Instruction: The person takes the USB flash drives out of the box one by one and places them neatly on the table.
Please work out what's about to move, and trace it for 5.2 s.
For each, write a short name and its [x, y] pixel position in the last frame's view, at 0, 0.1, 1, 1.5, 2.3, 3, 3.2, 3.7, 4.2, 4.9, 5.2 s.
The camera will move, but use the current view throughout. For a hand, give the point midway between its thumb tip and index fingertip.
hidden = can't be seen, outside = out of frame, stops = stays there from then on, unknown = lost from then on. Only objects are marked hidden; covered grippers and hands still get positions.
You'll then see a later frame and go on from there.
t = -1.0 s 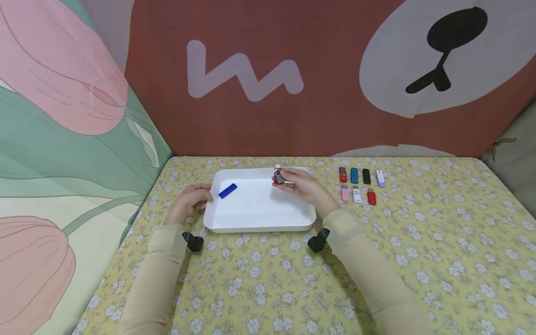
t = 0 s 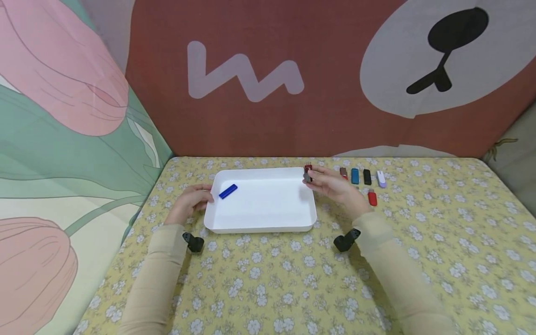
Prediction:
dark red and silver swivel USB drive: [307, 174] [313, 174] [346, 180] [359, 182] [373, 186] [384, 191] [385, 192] [387, 196] stops
right hand: [313, 169] [319, 169] [353, 175] [365, 177] [377, 182] [389, 187] [391, 188] [391, 193] stops

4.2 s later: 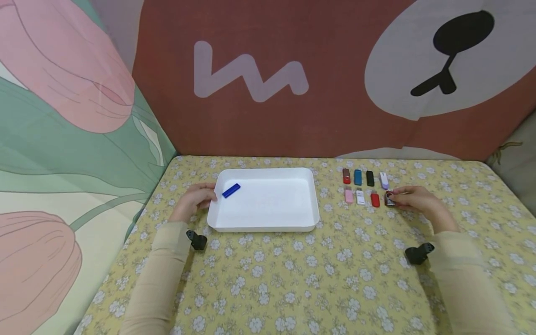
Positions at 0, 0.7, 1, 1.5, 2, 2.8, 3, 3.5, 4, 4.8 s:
right hand: [393, 196] [394, 197] [394, 197] [394, 197] [390, 179] [295, 167] [276, 172] [250, 182] [243, 187] [237, 192]

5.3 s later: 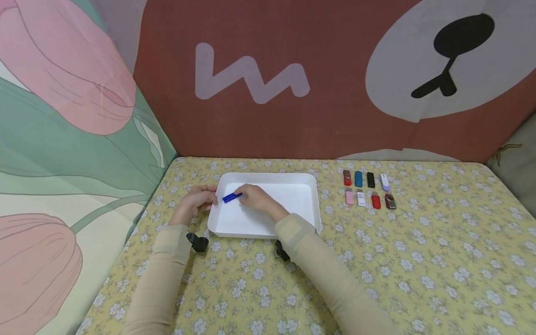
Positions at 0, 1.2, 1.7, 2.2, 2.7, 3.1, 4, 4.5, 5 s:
royal blue USB drive: [232, 196] [238, 200] [240, 200] [250, 193] [273, 187] [300, 182] [336, 194] [341, 198] [343, 200]
right hand: [239, 197] [241, 200] [242, 200] [249, 191] [273, 184] [300, 177] [337, 189] [342, 192] [343, 194]

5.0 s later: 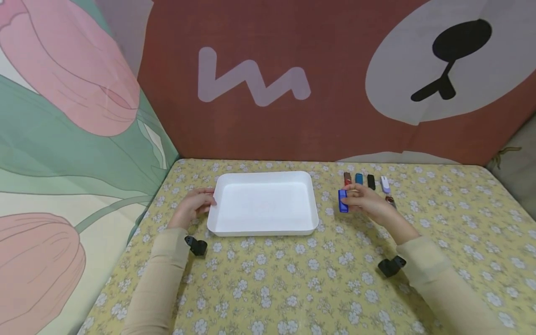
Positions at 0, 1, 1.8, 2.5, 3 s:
royal blue USB drive: [343, 201] [351, 208] [353, 215] [353, 219] hidden
right hand: [344, 195] [352, 200] [355, 209] [355, 214] unknown

